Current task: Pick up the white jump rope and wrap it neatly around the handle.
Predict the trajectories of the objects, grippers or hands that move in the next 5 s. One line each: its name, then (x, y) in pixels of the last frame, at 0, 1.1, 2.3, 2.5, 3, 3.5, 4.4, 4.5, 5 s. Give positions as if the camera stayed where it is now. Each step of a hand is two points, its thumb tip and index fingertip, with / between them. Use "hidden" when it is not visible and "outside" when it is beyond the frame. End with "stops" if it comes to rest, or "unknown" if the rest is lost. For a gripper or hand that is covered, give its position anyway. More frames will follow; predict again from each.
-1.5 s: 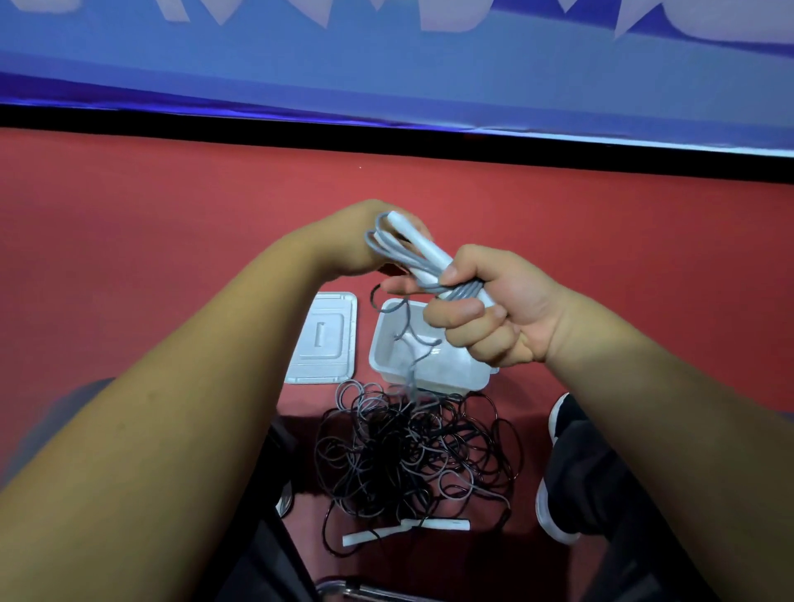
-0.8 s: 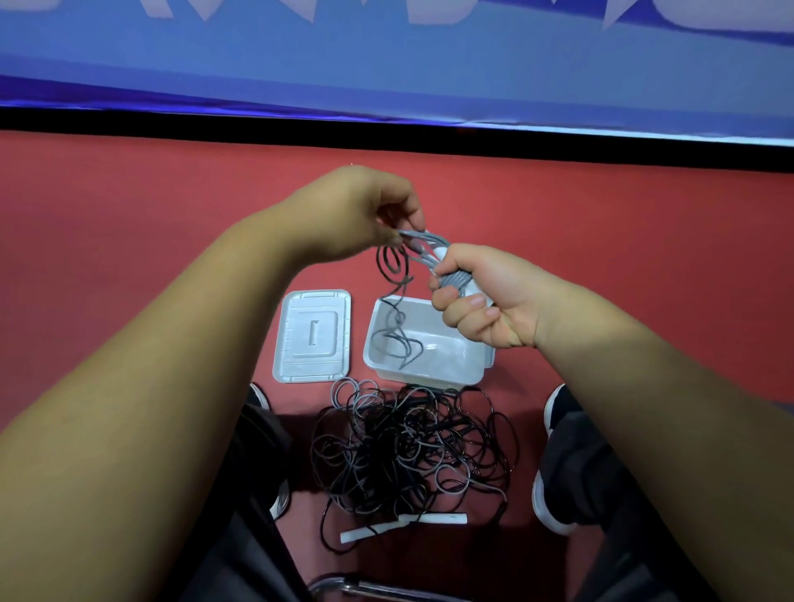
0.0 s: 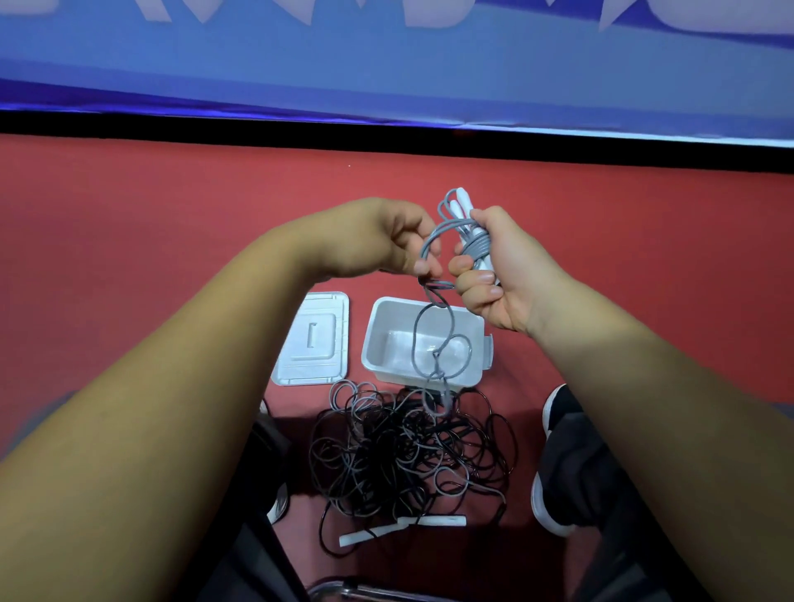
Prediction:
white-handled jump rope with gray cord: (473, 240) (523, 207) (536, 213) (529, 216) (529, 222) (524, 224) (534, 219) (536, 217) (497, 239)
left hand: (419, 270)/(429, 257) (396, 276)/(386, 275) (403, 210)/(387, 236) (438, 238)/(418, 233) (433, 219)/(419, 273) (416, 269)/(457, 243) (454, 232)/(471, 216) (454, 258)/(473, 227) (431, 262)/(438, 270)
right hand: (466, 219)/(465, 249) (515, 193)/(517, 208) (528, 202)/(524, 208) (520, 205)/(517, 211) (516, 208)/(512, 217) (513, 211)/(508, 220) (522, 203)/(521, 215) (524, 200)/(524, 214) (492, 225)/(461, 265)

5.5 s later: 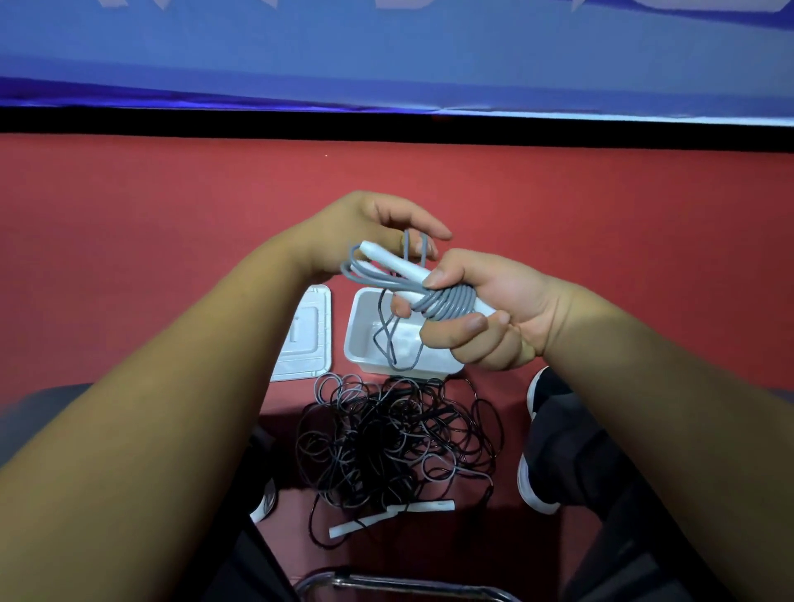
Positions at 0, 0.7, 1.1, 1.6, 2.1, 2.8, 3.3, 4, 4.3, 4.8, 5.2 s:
white-handled jump rope with gray cord: (437, 293) (457, 255) (464, 218) (479, 205) (477, 207) (519, 206) (517, 223) (543, 258) (543, 237) (477, 242) (496, 227)
left hand: (415, 253)/(436, 243) (400, 253)/(415, 223) (426, 207)/(414, 233) (406, 202)/(418, 221) (398, 197)/(386, 222) (351, 301)/(336, 304) (392, 207)/(398, 234) (321, 265)/(324, 268) (343, 322)/(328, 304) (437, 281)/(458, 267) (435, 286)/(445, 280)
right hand: (433, 297)/(408, 318) (441, 253)/(450, 265) (472, 168)/(452, 223) (475, 168)/(466, 210) (470, 189)/(456, 216) (518, 191)/(509, 209) (515, 202)/(509, 224) (546, 237)/(535, 255) (546, 215)/(536, 232) (468, 225)/(465, 253) (489, 204)/(484, 232)

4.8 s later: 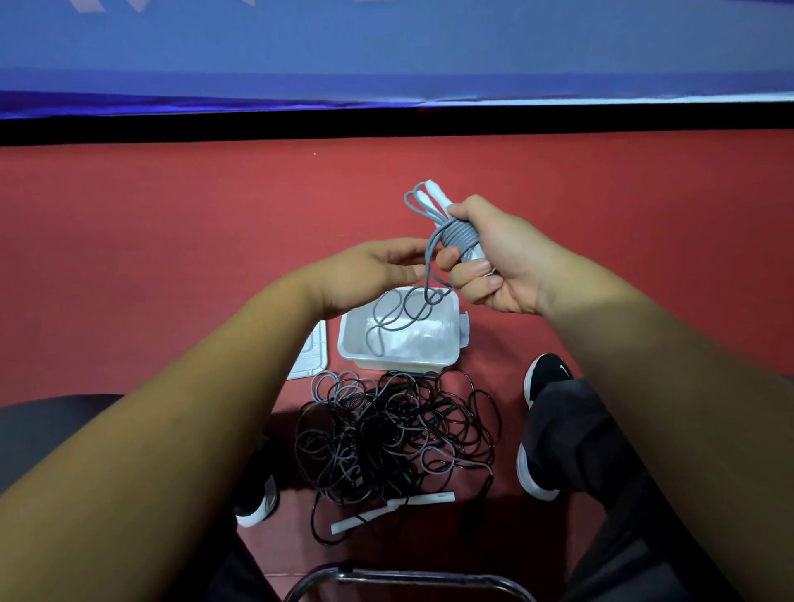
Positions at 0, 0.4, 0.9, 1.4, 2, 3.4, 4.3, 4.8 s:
white-handled jump rope with gray cord: (458, 232) (475, 216) (474, 216) (479, 217) (444, 251) (450, 244) (463, 230) (455, 234)
left hand: (421, 273)/(441, 258) (418, 278)/(428, 271) (404, 249)/(400, 252) (400, 227)/(421, 230) (398, 267)/(403, 266) (410, 270)/(395, 257) (396, 203)/(406, 224) (372, 251)/(389, 259)
right hand: (448, 215)/(446, 243) (468, 194)/(464, 222) (465, 196)/(457, 226) (473, 197)/(464, 225) (426, 236)/(414, 284) (443, 197)/(437, 251) (452, 210)/(445, 236) (437, 204)/(438, 242)

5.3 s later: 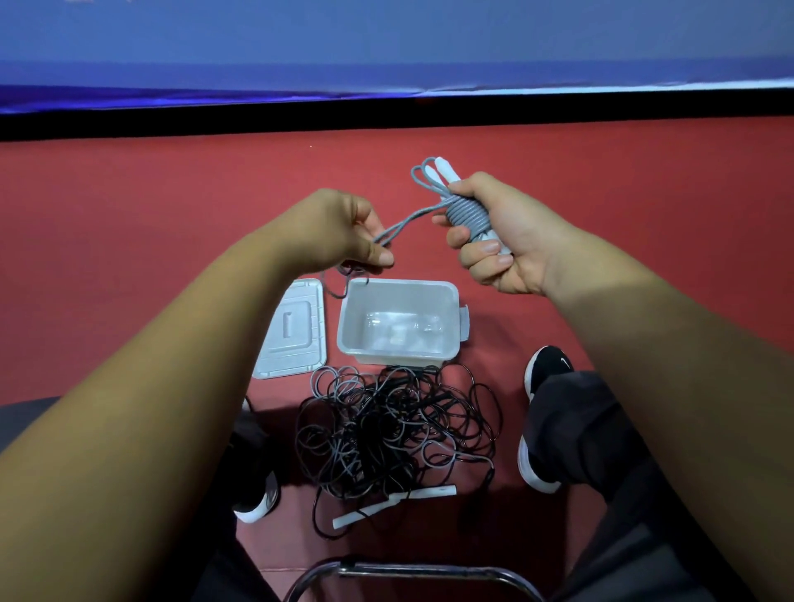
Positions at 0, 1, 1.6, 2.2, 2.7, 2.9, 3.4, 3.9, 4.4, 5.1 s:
white-handled jump rope with gray cord: (465, 212) (431, 279) (446, 245) (463, 226) (452, 228) (463, 225) (462, 217) (436, 263) (432, 290) (441, 250)
left hand: (388, 264)/(381, 248) (389, 214)/(398, 206) (402, 252)/(380, 253) (398, 242)/(414, 236) (377, 218)/(384, 236) (383, 183)/(399, 209) (387, 243)/(393, 229) (383, 244)/(398, 245) (390, 228)/(390, 217) (380, 236)/(378, 242)
right hand: (450, 190)/(443, 223) (404, 264)/(401, 284) (434, 205)/(417, 242) (452, 185)/(442, 223) (438, 195)/(427, 235) (451, 192)/(437, 231) (446, 184)/(438, 226) (413, 240)/(374, 294) (400, 267)/(397, 296) (432, 194)/(417, 244)

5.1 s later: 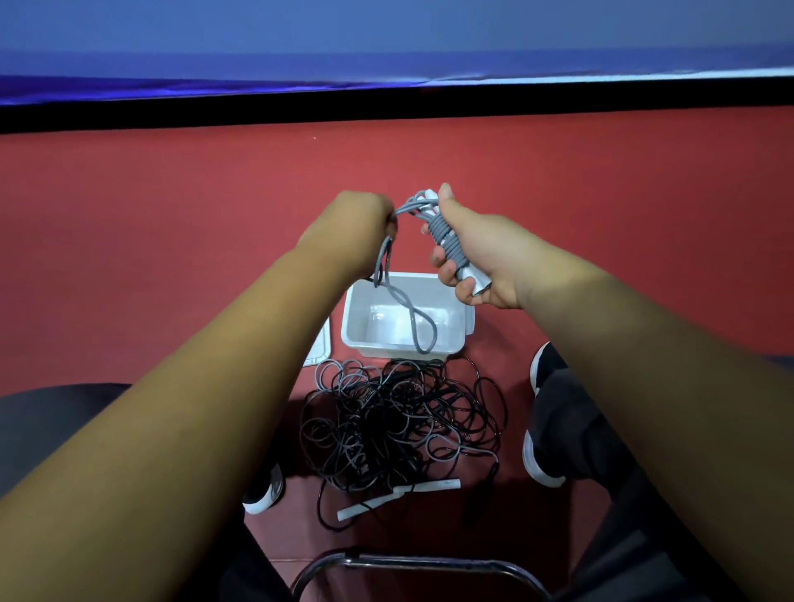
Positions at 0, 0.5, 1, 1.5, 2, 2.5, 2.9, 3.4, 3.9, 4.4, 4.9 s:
white-handled jump rope with gray cord: (448, 242) (469, 223) (459, 226) (466, 225) (476, 203) (446, 265) (437, 308) (454, 254) (462, 236) (470, 226) (444, 269)
left hand: (386, 227)/(383, 234) (420, 207)/(420, 224) (406, 218)/(394, 236) (381, 188)/(393, 184) (386, 229)/(401, 226) (387, 245)/(399, 248) (404, 227)/(412, 219) (363, 245)/(386, 235) (408, 225)/(397, 240) (392, 208)/(412, 202) (393, 254)/(399, 261)
right hand: (439, 183)/(424, 235) (453, 178)/(448, 213) (440, 177)/(430, 217) (451, 182)/(443, 221) (459, 160)/(447, 200) (414, 234)/(374, 288) (396, 289)/(398, 316) (431, 216)/(426, 249) (446, 188)/(440, 223) (452, 178)/(440, 222) (409, 234)/(386, 295)

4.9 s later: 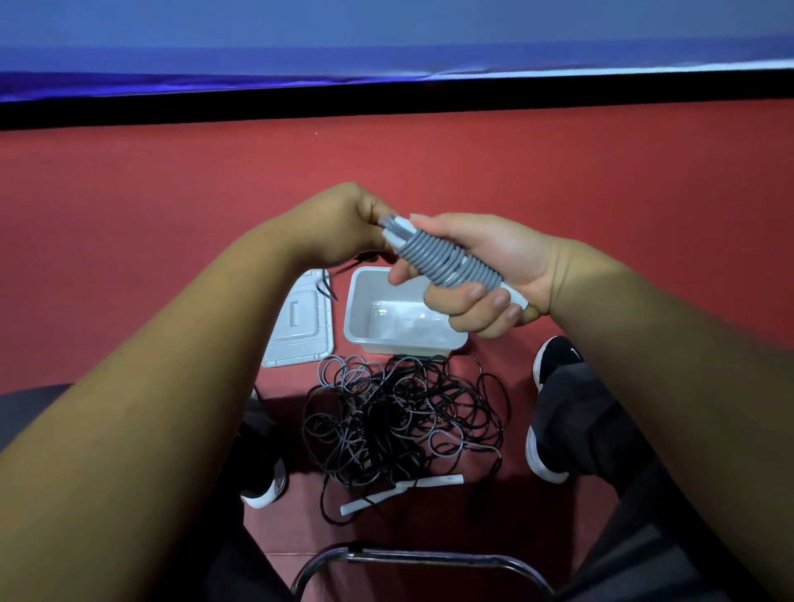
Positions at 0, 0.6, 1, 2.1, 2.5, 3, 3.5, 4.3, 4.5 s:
white-handled jump rope with gray cord: (449, 263) (451, 285) (450, 252) (458, 248) (444, 290) (433, 310) (452, 287) (453, 264) (454, 265)
left hand: (397, 248)/(403, 255) (402, 227)/(414, 219) (399, 269)/(396, 253) (402, 250)/(408, 248) (405, 257)/(421, 247) (418, 249)/(436, 232) (406, 237)/(432, 230) (422, 250)/(420, 252) (425, 243)/(423, 245)
right hand: (413, 227)/(391, 289) (408, 248)/(405, 282) (427, 200)/(418, 244) (428, 197)/(396, 258) (401, 247)/(355, 301) (384, 277)/(384, 301) (414, 265)/(419, 271) (430, 195)/(420, 249) (435, 207)/(429, 256)

